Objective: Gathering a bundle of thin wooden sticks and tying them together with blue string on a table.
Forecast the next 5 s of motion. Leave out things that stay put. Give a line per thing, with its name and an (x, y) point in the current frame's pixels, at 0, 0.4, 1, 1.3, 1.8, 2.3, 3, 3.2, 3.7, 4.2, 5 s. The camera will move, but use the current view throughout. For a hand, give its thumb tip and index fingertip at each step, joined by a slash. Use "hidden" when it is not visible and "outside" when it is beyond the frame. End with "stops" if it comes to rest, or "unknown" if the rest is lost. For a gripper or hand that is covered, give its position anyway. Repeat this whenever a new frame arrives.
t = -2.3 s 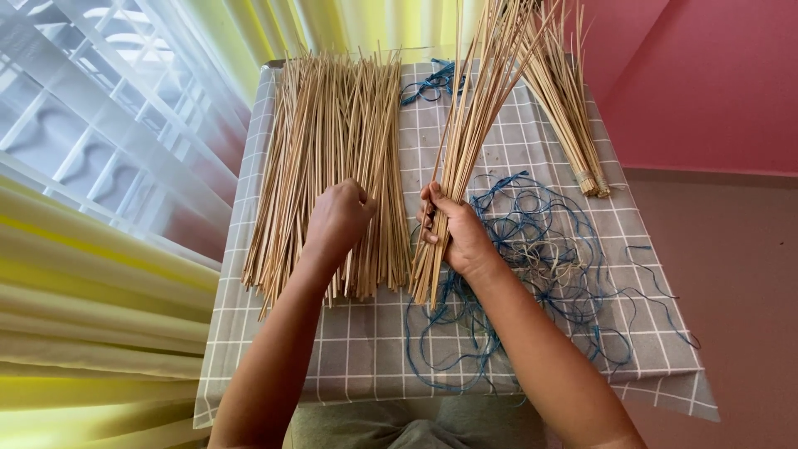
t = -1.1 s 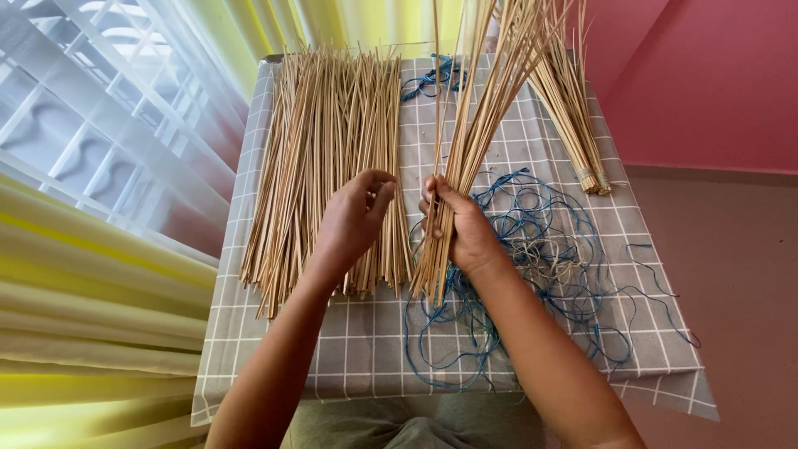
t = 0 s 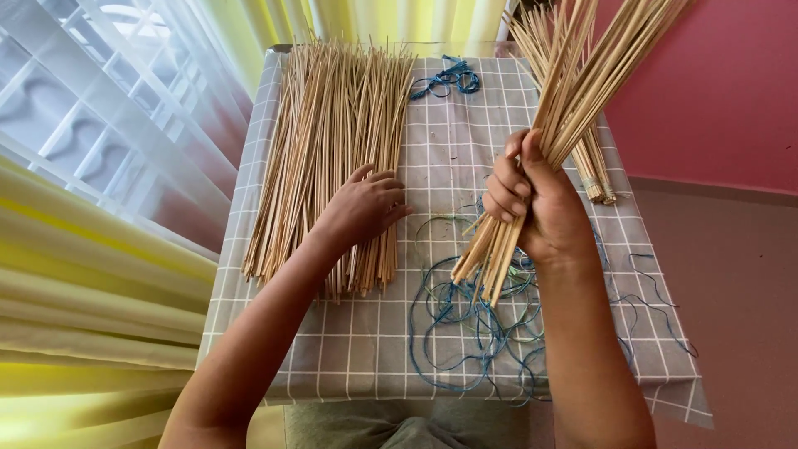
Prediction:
bundle of thin wooden sticks: (567, 112) (476, 68) (449, 53) (446, 58) (444, 59) (455, 55) (445, 64) (450, 67) (459, 58) (459, 66) (442, 46)
left hand: (410, 209)/(403, 207) (443, 107)/(426, 16) (490, 64)/(477, 72) (488, 85)/(469, 78) (492, 67)/(467, 104) (500, 61)/(474, 102) (481, 105)/(477, 78) (488, 117)/(472, 107) (491, 64)/(473, 115) (495, 84)/(460, 121) (487, 54)/(459, 103)
right hand: (536, 132)/(511, 150) (435, 99)/(433, 126) (409, 151)/(420, 164) (401, 165)/(408, 145) (414, 161)/(423, 153) (416, 163)/(427, 175) (395, 169)/(402, 146) (394, 170)/(403, 132) (416, 164)/(416, 165) (420, 174)/(417, 165) (413, 173)/(415, 161)

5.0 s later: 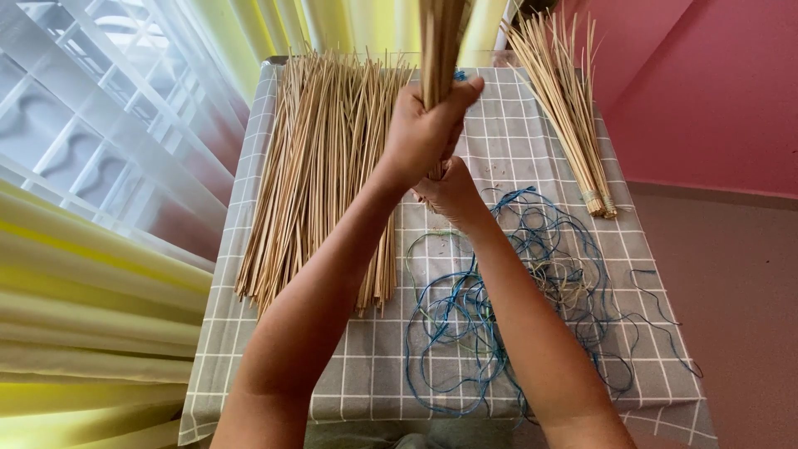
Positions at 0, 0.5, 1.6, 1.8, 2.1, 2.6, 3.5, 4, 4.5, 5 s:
bundle of thin wooden sticks: (438, 69) (238, 108) (249, 215) (256, 221) (239, 263) (238, 311) (247, 367) (262, 367) (259, 378) (256, 379)
long pale string: (559, 286) (559, 286) (559, 286) (559, 286) (559, 286) (559, 286) (537, 292) (559, 300) (533, 305) (533, 305)
left hand: (482, 81)/(454, 129) (303, 102)/(301, 165) (445, 307)/(470, 301) (424, 312)/(427, 309) (412, 312)/(403, 317) (393, 313)/(381, 325) (385, 363)/(376, 365) (393, 341)/(382, 363) (398, 360)/(388, 377) (394, 356)/(385, 373)
right hand: (411, 191)/(413, 179) (380, 244)/(391, 233) (402, 358)/(437, 363) (400, 367)/(444, 364) (404, 369)/(438, 372) (456, 309)/(457, 321) (533, 266)/(534, 274) (578, 236)/(579, 247) (527, 373)/(531, 272) (561, 289)/(560, 247)

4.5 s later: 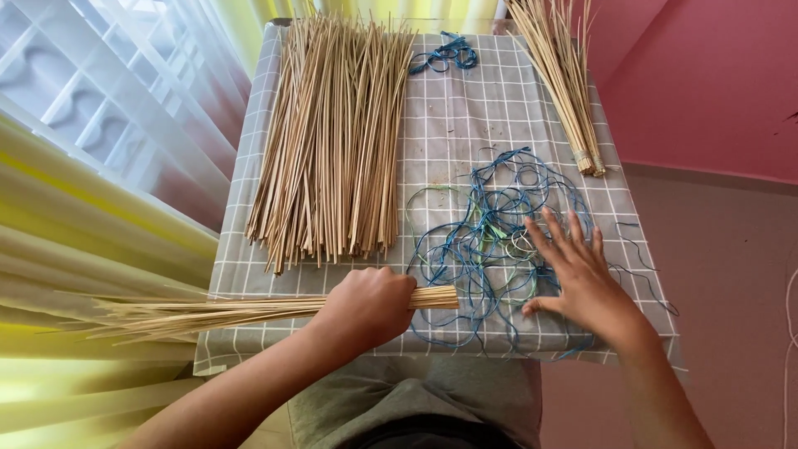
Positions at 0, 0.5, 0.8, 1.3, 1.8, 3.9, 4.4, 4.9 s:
bundle of thin wooden sticks: (274, 308) (271, 309) (280, 299) (309, 230) (252, 230) (134, 240) (219, 198) (296, 257)
long pale string: (526, 239) (526, 239) (551, 212) (489, 156) (477, 140) (523, 197) (463, 193) (431, 190)
left hand: (403, 296)/(393, 311) (399, 292)/(390, 308) (404, 276)/(399, 289) (417, 185)/(445, 143) (349, 178)/(363, 180) (258, 130)/(240, 146) (412, 157)/(376, 135) (461, 253)/(438, 205)
right hand: (520, 316)/(528, 220) (555, 232)/(555, 195) (558, 187)/(562, 190) (484, 163)/(471, 143) (538, 129)/(534, 121) unknown

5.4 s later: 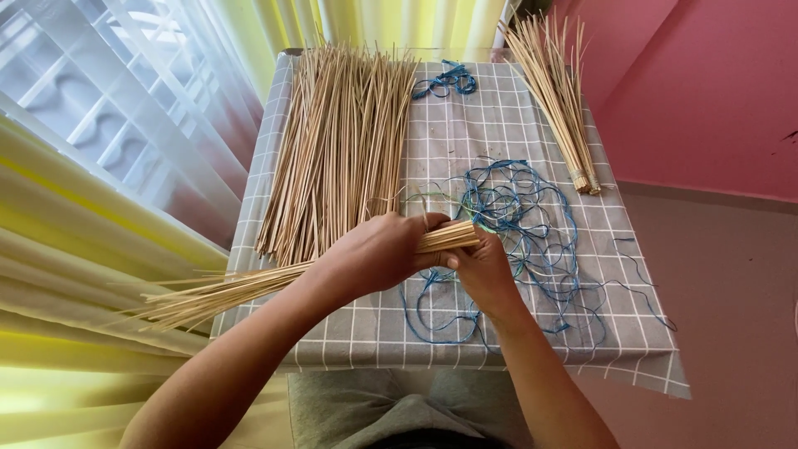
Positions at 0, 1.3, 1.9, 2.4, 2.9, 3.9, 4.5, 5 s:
bundle of thin wooden sticks: (305, 272) (280, 283) (290, 279) (278, 281) (280, 298) (269, 286) (288, 304) (261, 286)
long pale string: (430, 210) (439, 241) (434, 226) (433, 238) (444, 257) (434, 241) (454, 270) (422, 227)
left hand: (453, 270)/(442, 227) (448, 289)/(426, 272) (436, 260)/(420, 247) (435, 262)/(425, 250) (450, 292)/(431, 277) (432, 260)/(424, 251) (453, 294)/(440, 277) (426, 246)/(410, 234)
right hand: (442, 251)/(439, 234) (446, 241)/(443, 239) (439, 255)/(439, 251) (446, 256)/(442, 251) (456, 250)/(450, 247) (447, 256)/(441, 251) (452, 256)/(451, 251) (443, 258)/(439, 251)

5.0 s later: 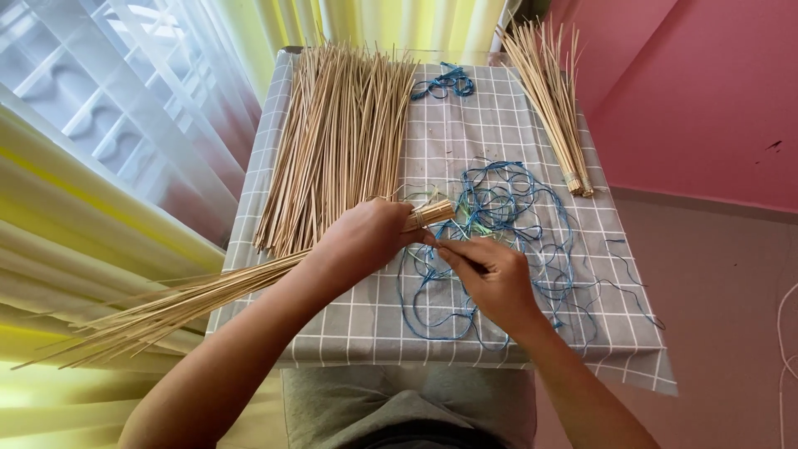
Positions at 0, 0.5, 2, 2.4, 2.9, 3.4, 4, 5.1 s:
bundle of thin wooden sticks: (259, 277) (277, 286) (277, 289) (291, 295) (259, 284) (287, 293) (253, 283) (261, 283)
long pale string: (420, 221) (443, 252) (447, 260) (448, 259) (432, 236) (452, 265) (421, 228) (426, 227)
left hand: (424, 240)/(408, 228) (444, 275)/(427, 261) (438, 280)/(432, 265) (448, 283)/(434, 264) (429, 256)/(416, 246) (450, 283)/(440, 267) (421, 246)/(407, 236) (427, 249)/(412, 239)
right hand: (441, 251)/(436, 245) (455, 237)/(450, 234) (456, 240)/(452, 240) (454, 254)/(450, 249) (451, 251)/(444, 249) (455, 246)/(449, 242) (442, 259)/(435, 254) (448, 253)/(440, 250)

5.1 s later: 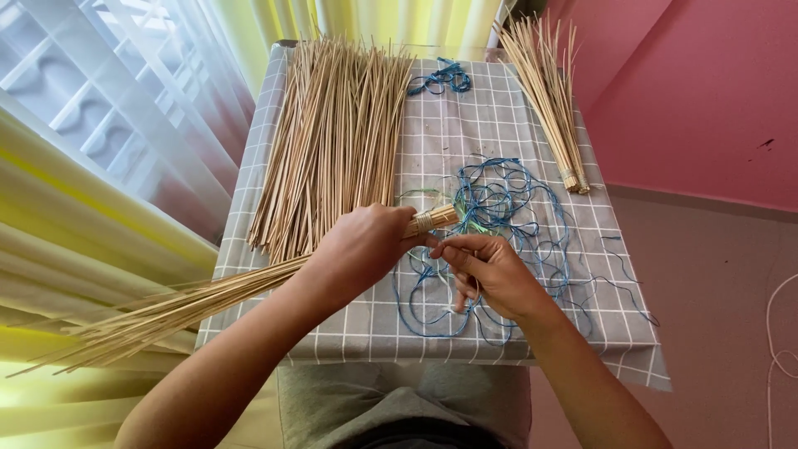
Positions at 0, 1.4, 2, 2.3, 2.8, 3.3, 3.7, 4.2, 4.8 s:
bundle of thin wooden sticks: (256, 282) (262, 285) (242, 290) (263, 295) (235, 280) (242, 295) (256, 306) (272, 299) (276, 294)
long pale string: (423, 226) (423, 229) (426, 247) (435, 256) (399, 200) (424, 250) (440, 262) (445, 270) (442, 260)
left hand: (423, 248)/(408, 237) (425, 255)/(410, 243) (417, 268)/(406, 259) (438, 280)/(420, 262) (408, 222)/(384, 225) (422, 269)/(407, 259) (438, 283)/(423, 269) (445, 291)/(432, 270) (464, 286)/(428, 266)
right hand: (445, 252)/(436, 248) (438, 237)/(435, 233) (444, 225)/(436, 227) (444, 234)/(438, 235) (430, 252)/(425, 245) (442, 215)/(432, 212) (436, 226)/(430, 221) (438, 230)/(434, 228) (439, 245)/(436, 233)

